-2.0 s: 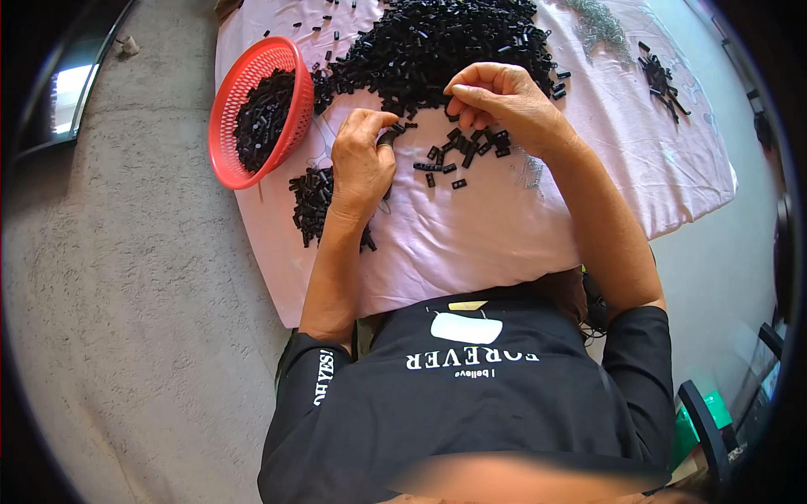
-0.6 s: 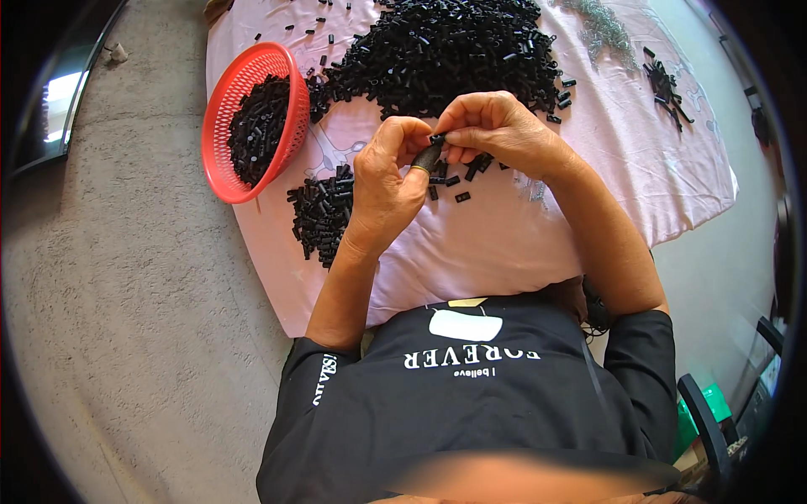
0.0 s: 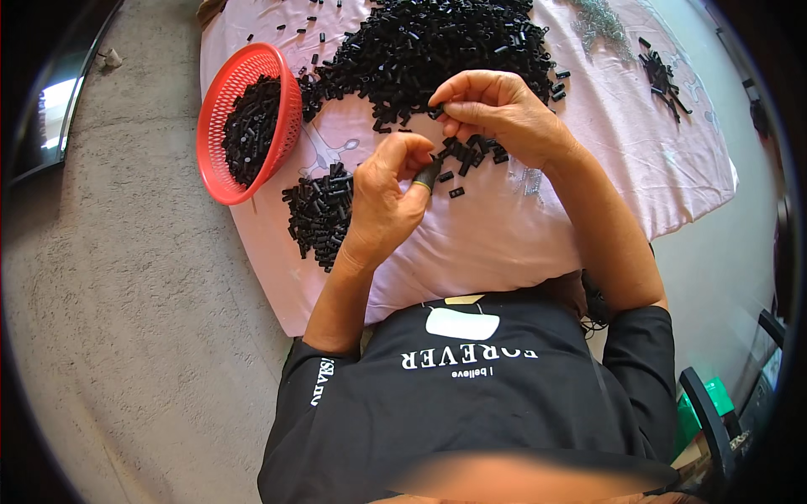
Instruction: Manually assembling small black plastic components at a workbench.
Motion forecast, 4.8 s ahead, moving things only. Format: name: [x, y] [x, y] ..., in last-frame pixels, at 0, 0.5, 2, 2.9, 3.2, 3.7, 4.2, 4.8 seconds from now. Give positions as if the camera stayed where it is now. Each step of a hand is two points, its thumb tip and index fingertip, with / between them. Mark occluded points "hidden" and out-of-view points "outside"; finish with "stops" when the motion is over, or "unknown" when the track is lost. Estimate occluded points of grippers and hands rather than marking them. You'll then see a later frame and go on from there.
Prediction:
small black plastic clip piece: [435, 111] [450, 92] [448, 90] [441, 101] [440, 102] [444, 99] [444, 94] [452, 80]
left hand: [427, 170]/[426, 149] [431, 172]/[437, 161] [436, 160]/[446, 141] [398, 142]/[402, 132] [392, 146]/[400, 129] [400, 146]/[414, 123] [430, 167]/[443, 151] [491, 179]/[514, 167]
right hand: [447, 109]/[433, 105] [460, 88]/[446, 82] [459, 85]/[440, 84] [448, 106]/[433, 97] [447, 104]/[433, 97] [452, 95]/[438, 92] [452, 91]/[439, 90] [459, 79]/[445, 74]

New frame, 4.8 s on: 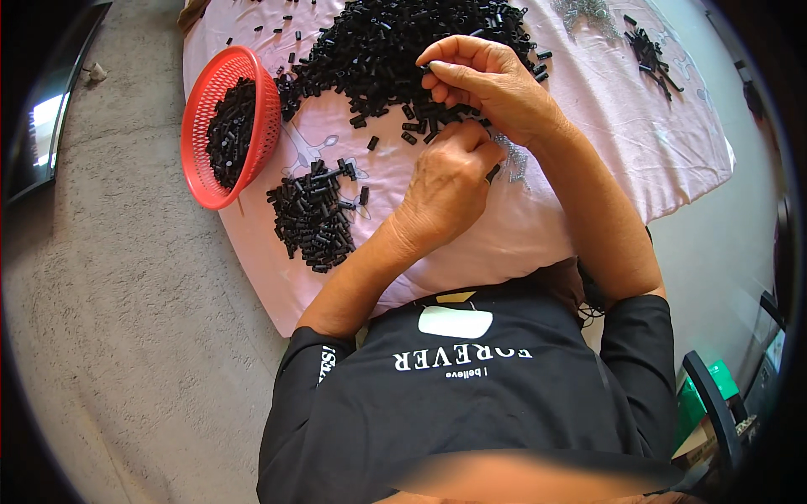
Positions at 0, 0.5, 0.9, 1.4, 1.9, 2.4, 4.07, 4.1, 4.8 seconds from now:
small black plastic clip piece: [426, 68] [422, 76] [420, 94] [417, 125] [416, 122] [413, 124] [412, 118] [412, 118] [416, 109]
left hand: [475, 168]/[497, 154] [453, 163]/[467, 149] [432, 154]/[440, 138] [396, 150]/[407, 122] [405, 140]/[403, 119] [409, 145]/[405, 120] [393, 151]/[394, 135] [393, 151]/[395, 135] [421, 185]/[431, 172]
right hand: [433, 67]/[419, 62] [427, 75]/[415, 72] [426, 90]/[417, 92] [425, 126]/[416, 123] [423, 132]/[417, 124] [424, 134]/[418, 125] [419, 111]/[407, 113] [418, 112]/[406, 114] [425, 105]/[413, 105]

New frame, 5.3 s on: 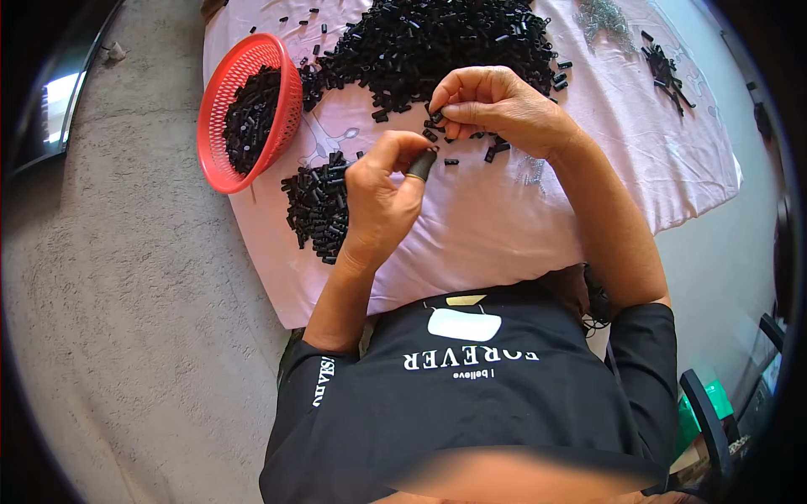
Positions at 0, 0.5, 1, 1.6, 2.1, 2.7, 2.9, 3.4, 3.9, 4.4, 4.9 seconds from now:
small black plastic clip piece: [436, 116] [433, 123] [432, 125] [431, 130] [432, 127] [432, 129] [434, 128] [437, 136] [438, 140] [360, 156] hidden
small black plastic clip piece: [434, 149] [427, 132] [427, 132] [428, 137] [429, 134] [432, 137] [433, 138] [438, 143] [440, 145] [360, 158] hidden
left hand: [423, 163]/[425, 148] [414, 153]/[415, 135] [417, 149]/[417, 138] [417, 154]/[417, 145] [418, 156]/[416, 145] [431, 151]/[417, 138] [437, 152]/[418, 126] [439, 153]/[438, 121] [439, 151]/[435, 127] [360, 165]/[364, 148] [429, 159]/[432, 147]
right hand: [444, 111]/[433, 111] [442, 120]/[432, 119] [440, 121]/[431, 120] [438, 125]/[430, 124] [439, 121]/[427, 120] [438, 123]/[422, 123] [438, 123]/[421, 119] [441, 132]/[422, 109] [440, 137]/[425, 116] [445, 94]/[434, 87] [439, 107]/[438, 109]

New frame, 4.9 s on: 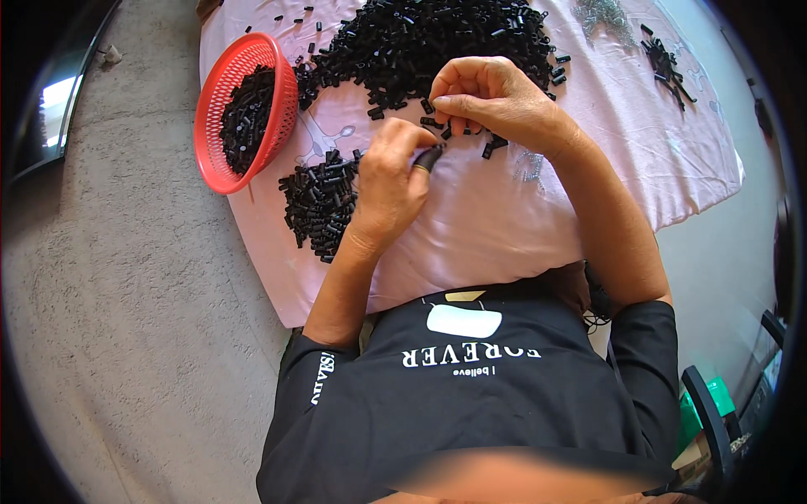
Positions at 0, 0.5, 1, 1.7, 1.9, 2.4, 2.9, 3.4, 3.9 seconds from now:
small black plastic clip piece: [443, 147] [443, 118] [455, 61] [448, 74] [450, 71] [447, 96] [438, 114] [440, 96] [433, 110]
left hand: [427, 156]/[430, 144] [430, 139]/[435, 124] [481, 176]/[500, 159] [450, 175]/[459, 162] [454, 175]/[467, 153] [434, 143]/[442, 117] [433, 146]/[432, 124] [429, 156]/[438, 142] [412, 132]/[415, 113]
right hand: [435, 103]/[434, 105] [447, 82]/[444, 85] [453, 64]/[443, 61] [446, 75]/[434, 70] [448, 73]/[434, 69] [451, 89]/[440, 92] [441, 107]/[439, 106] [448, 87]/[436, 88] [440, 99]/[432, 101]

